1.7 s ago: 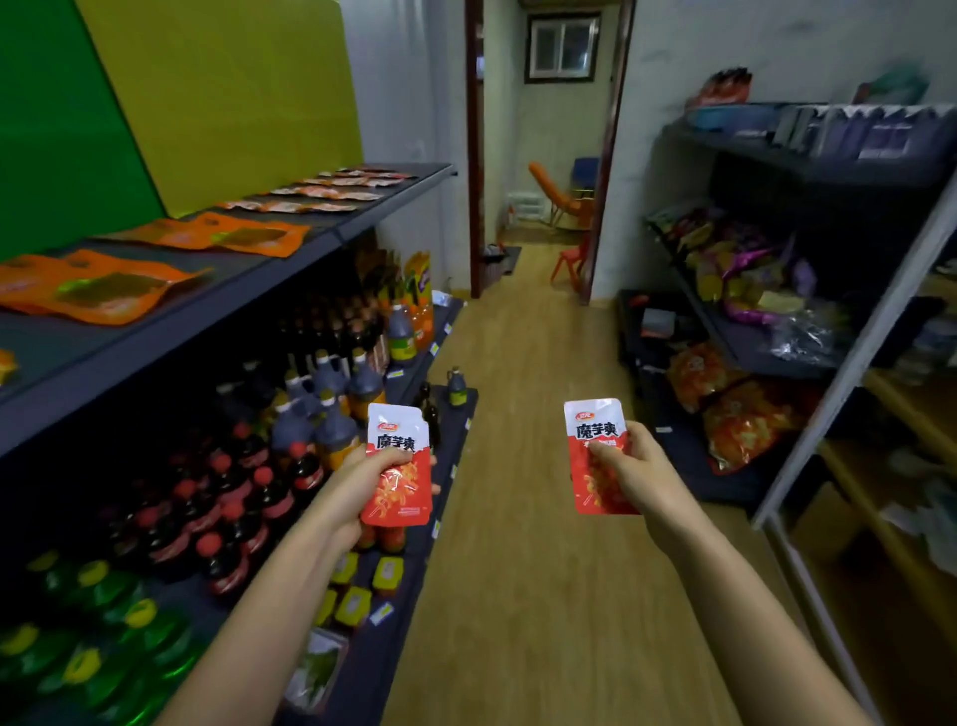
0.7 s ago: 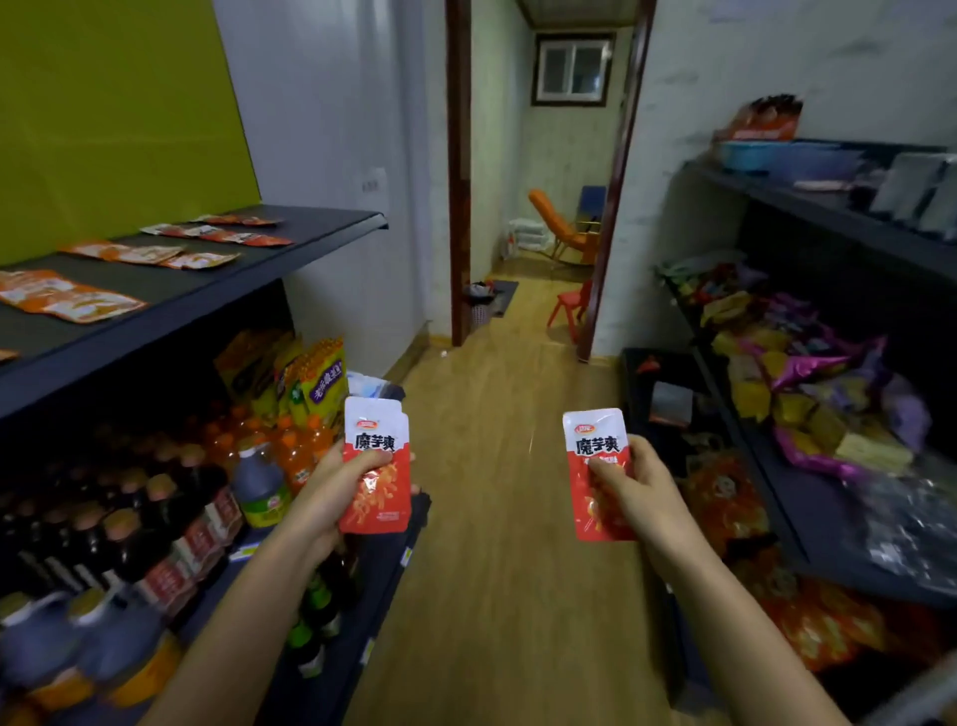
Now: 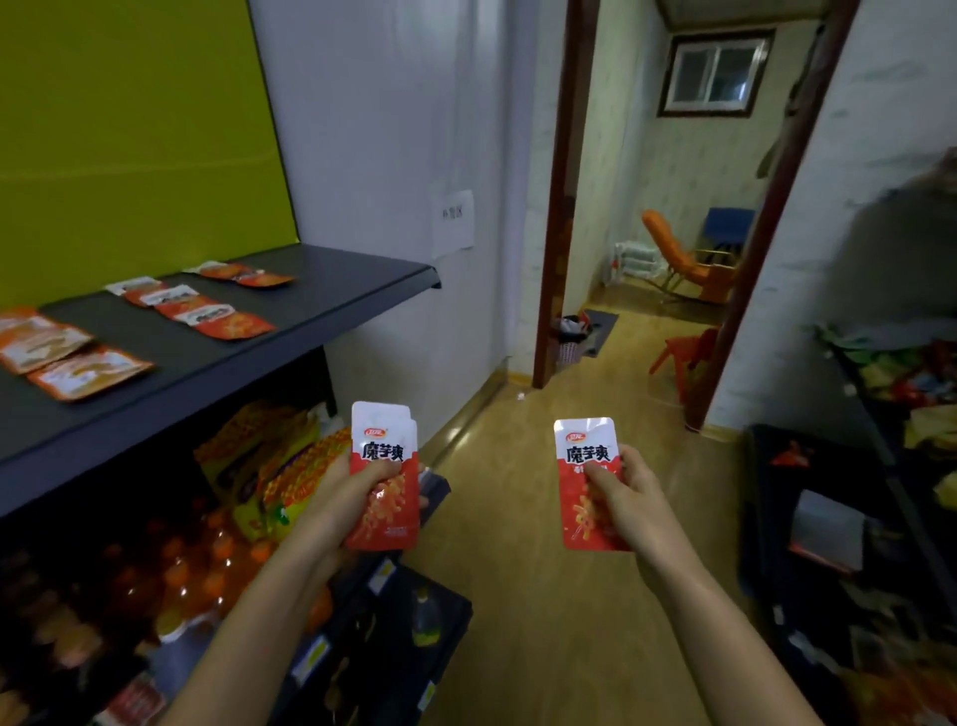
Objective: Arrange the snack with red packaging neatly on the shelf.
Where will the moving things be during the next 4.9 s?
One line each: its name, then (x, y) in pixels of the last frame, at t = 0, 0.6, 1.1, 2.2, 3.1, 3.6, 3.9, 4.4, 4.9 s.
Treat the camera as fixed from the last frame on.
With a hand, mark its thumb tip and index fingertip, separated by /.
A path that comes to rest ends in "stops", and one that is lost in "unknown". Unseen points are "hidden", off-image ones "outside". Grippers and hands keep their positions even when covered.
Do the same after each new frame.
red and white konjac snack packet: (592, 484) (414, 281) (312, 264) (317, 281) stops
red and white konjac snack packet: (383, 479) (276, 312) (242, 287) (305, 254) (281, 255) (276, 255) (317, 220) stops
red and white konjac snack packet: hidden hidden hidden (271, 226) (272, 239) (279, 235) (300, 230) (342, 215) (310, 246)
red and white konjac snack packet: hidden hidden hidden hidden hidden (213, 255) (240, 249) (340, 290) (342, 297)
left hand: (400, 461)/(404, 450) (291, 293)/(291, 283) (242, 271)/(232, 263) (313, 239)/(295, 226) (273, 234)/(272, 233) (284, 229)/(275, 228) (308, 220)/(301, 220) (354, 248)/(339, 251) (349, 255)/(321, 267)
right hand: (587, 460)/(584, 459) (400, 275)/(403, 273) (288, 264)/(286, 261) (289, 225)/(307, 242) (288, 244)/(279, 247) (284, 236)/(292, 239) (292, 204)/(302, 230) (336, 205)/(345, 211) (306, 232)/(309, 248)

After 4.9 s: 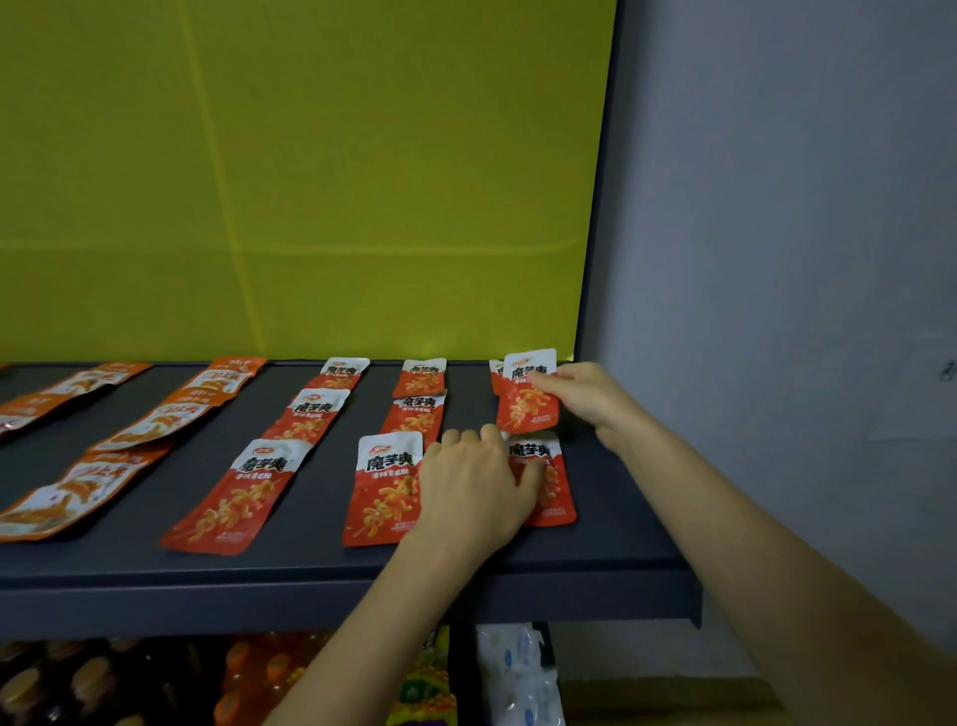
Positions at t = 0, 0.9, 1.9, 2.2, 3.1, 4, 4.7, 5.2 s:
red and white konjac snack packet: (528, 392) (520, 416) (523, 416) stops
red and white konjac snack packet: (549, 482) (547, 486) (530, 487) (530, 487) (532, 485) (548, 478) stops
left hand: (540, 446)/(493, 444) (544, 437)/(500, 453) (494, 393)/(487, 390) (498, 391)/(493, 383) (515, 438)/(512, 427) (383, 449)/(368, 427) (393, 447)/(398, 451) (410, 402)/(389, 392)
right hand: (526, 373)/(533, 392) (517, 394)/(536, 390) (542, 383)/(531, 389) (543, 383)/(540, 412) (552, 449)/(546, 406) (407, 432)/(419, 430) (407, 444)/(419, 434) (428, 394)/(450, 384)

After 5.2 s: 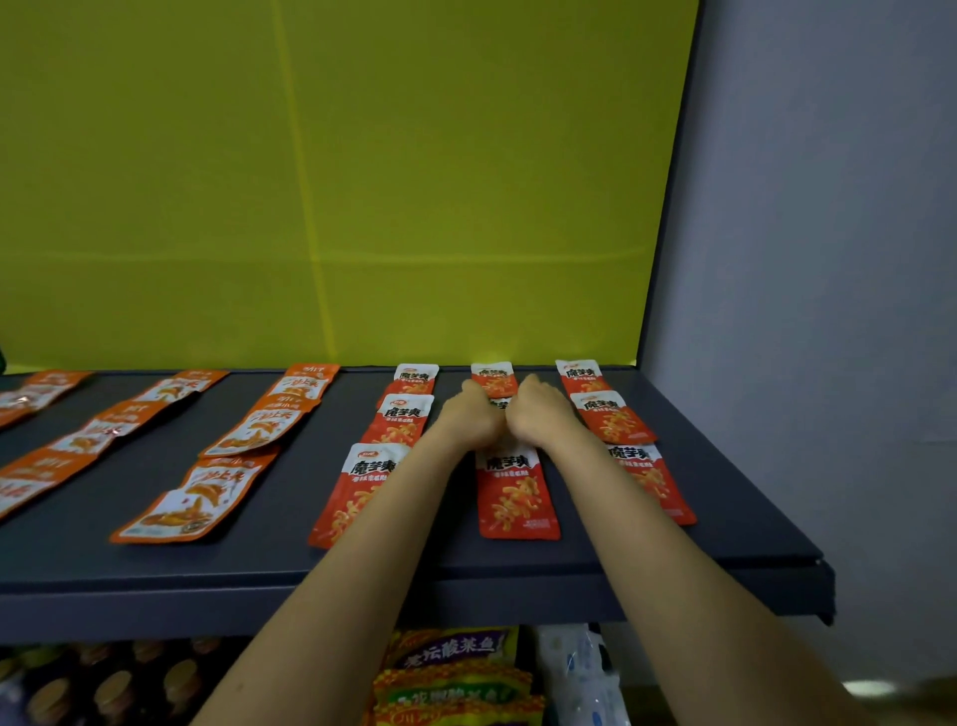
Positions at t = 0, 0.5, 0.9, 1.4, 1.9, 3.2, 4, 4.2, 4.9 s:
left hand: (499, 406)/(472, 397) (490, 401)/(485, 398) (431, 363)/(438, 345) (392, 422)/(373, 414) (386, 414)/(381, 417) (297, 426)/(313, 413) (209, 445)/(222, 433) (210, 445)/(226, 433) (5, 417)/(45, 402)
right hand: (516, 399)/(531, 389) (510, 399)/(518, 390) (507, 366)/(511, 349) (408, 420)/(432, 401) (409, 411)/(424, 394) (364, 429)/(376, 395) (254, 435)/(273, 419) (258, 431)/(279, 410) (112, 406)/(130, 381)

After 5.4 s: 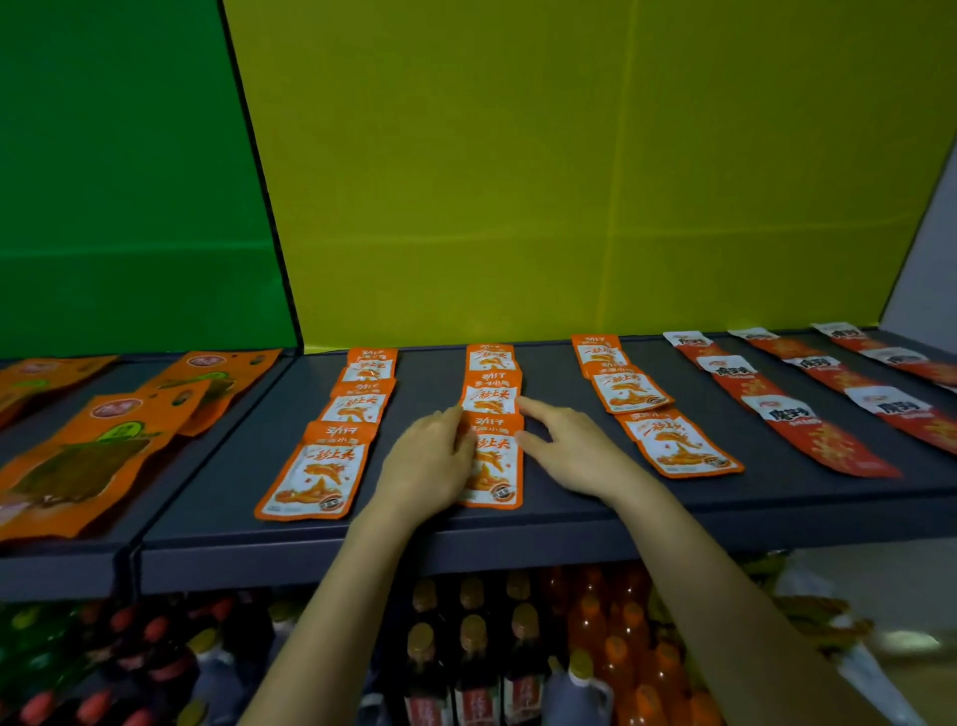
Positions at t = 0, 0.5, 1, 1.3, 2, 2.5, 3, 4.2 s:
left hand: (472, 420)/(465, 399) (482, 413)/(473, 417) (479, 379)/(470, 375) (477, 378)/(469, 366) (278, 392)/(289, 384) (304, 420)/(324, 407) (314, 406)/(330, 405) (312, 418)/(330, 392)
right hand: (509, 427)/(504, 394) (519, 416)/(511, 390) (505, 377)/(507, 371) (506, 376)/(509, 368) (395, 360)/(398, 326) (356, 429)/(364, 401) (367, 402)/(381, 390) (377, 408)/(387, 383)

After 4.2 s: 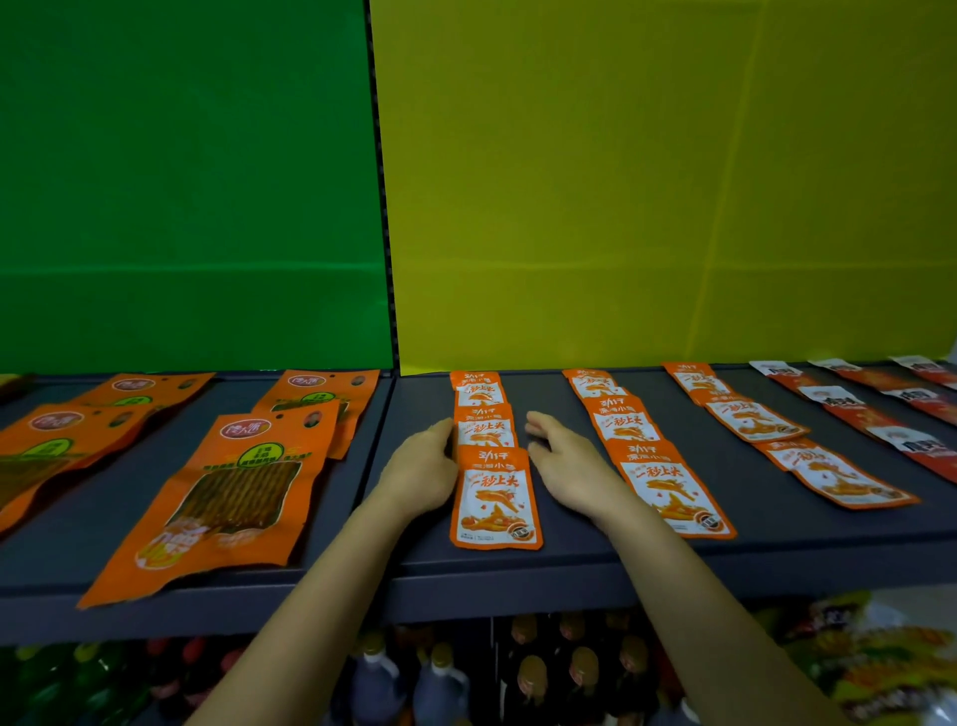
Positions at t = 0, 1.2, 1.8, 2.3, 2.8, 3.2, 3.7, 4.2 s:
large orange spicy strip pack: (230, 498) (230, 498) (258, 494) (286, 488) (291, 484) (340, 471) stops
left hand: (456, 442)/(462, 416) (273, 393)/(296, 373) (213, 470)/(196, 443) (245, 457)/(234, 438) (195, 443)/(200, 417) (2, 422)/(5, 406) outside/(7, 442) (4, 458)/(18, 431)
right hand: (527, 433)/(522, 408) (459, 423)/(435, 385) (302, 447)/(335, 427) (313, 449)/(332, 422) (298, 439)/(321, 392) (102, 432)/(148, 397) (79, 440)/(113, 426) (70, 464)/(117, 428)

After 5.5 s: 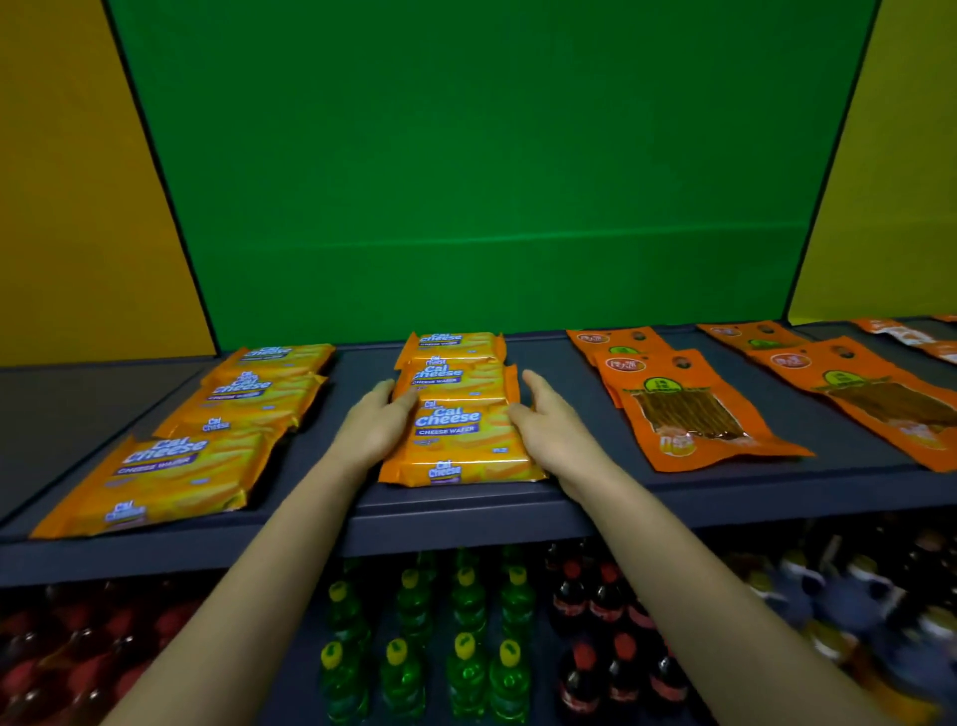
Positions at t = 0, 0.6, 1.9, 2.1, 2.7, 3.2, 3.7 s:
yellow Cal Cheese wafer pack: (167, 479) (167, 479) (167, 479) (167, 479) (167, 479) (120, 480) (109, 470)
left hand: (414, 386)/(403, 383) (419, 380)/(397, 375) (429, 384)/(391, 373) (452, 412)/(411, 377) (291, 368)/(280, 346) (164, 424)/(169, 394) (176, 425)/(186, 397)
right hand: (511, 395)/(516, 363) (489, 382)/(498, 366) (508, 388)/(502, 371) (507, 387)/(503, 366) (451, 345)/(450, 320) (253, 406)/(278, 386) (248, 412)/(284, 383)

